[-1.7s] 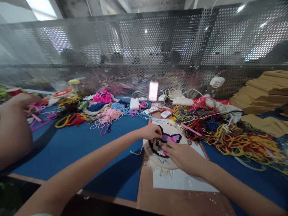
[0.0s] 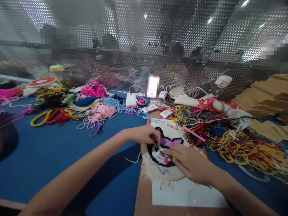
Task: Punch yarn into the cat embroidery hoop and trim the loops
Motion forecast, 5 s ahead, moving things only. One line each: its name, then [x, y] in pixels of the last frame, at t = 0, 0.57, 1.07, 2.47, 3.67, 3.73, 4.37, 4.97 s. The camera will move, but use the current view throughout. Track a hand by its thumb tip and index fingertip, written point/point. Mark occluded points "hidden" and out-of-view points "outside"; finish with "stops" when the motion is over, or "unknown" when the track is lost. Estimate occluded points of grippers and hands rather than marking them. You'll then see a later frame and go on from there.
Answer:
yellow-handled scissors: [174, 158] [173, 159] [184, 158] [187, 157] [185, 160] [185, 161] [182, 162] [183, 157]
left hand: [154, 143]/[160, 147] [161, 144]/[159, 146] [158, 142]/[161, 145] [151, 146]/[154, 148] [149, 155]/[152, 160] [149, 155]/[151, 161] [135, 198]/[127, 211] [127, 126]/[118, 128]
right hand: [175, 160]/[165, 154] [174, 160]/[163, 154] [170, 159]/[162, 153] [169, 159]/[163, 156] [168, 160]/[163, 155] [168, 161]/[162, 154] [171, 160]/[160, 151] [174, 151]/[166, 146]

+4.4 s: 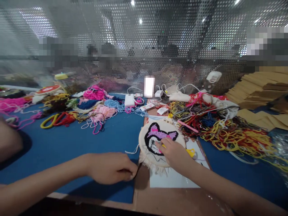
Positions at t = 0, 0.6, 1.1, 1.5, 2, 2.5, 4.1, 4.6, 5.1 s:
yellow-handled scissors: [173, 148] [172, 143] [175, 129] [180, 131] [180, 131] [180, 131] [180, 131] [180, 131] [174, 134]
short black yarn piece: hidden [127, 123] [130, 128] [127, 128] [123, 129] [123, 129] [123, 129] [123, 129] hidden
left hand: [131, 175]/[125, 184] [125, 122]/[117, 124] [133, 129]/[133, 130] [137, 133]/[139, 134] [140, 141]/[148, 134] [145, 154]/[153, 137] [146, 163]/[154, 146] [141, 143]/[142, 130] [138, 140]/[139, 125]
right hand: [166, 150]/[156, 143] [167, 140]/[160, 137] [174, 131]/[168, 125] [161, 138]/[159, 139] [163, 146]/[161, 148] [164, 134]/[162, 137] unknown

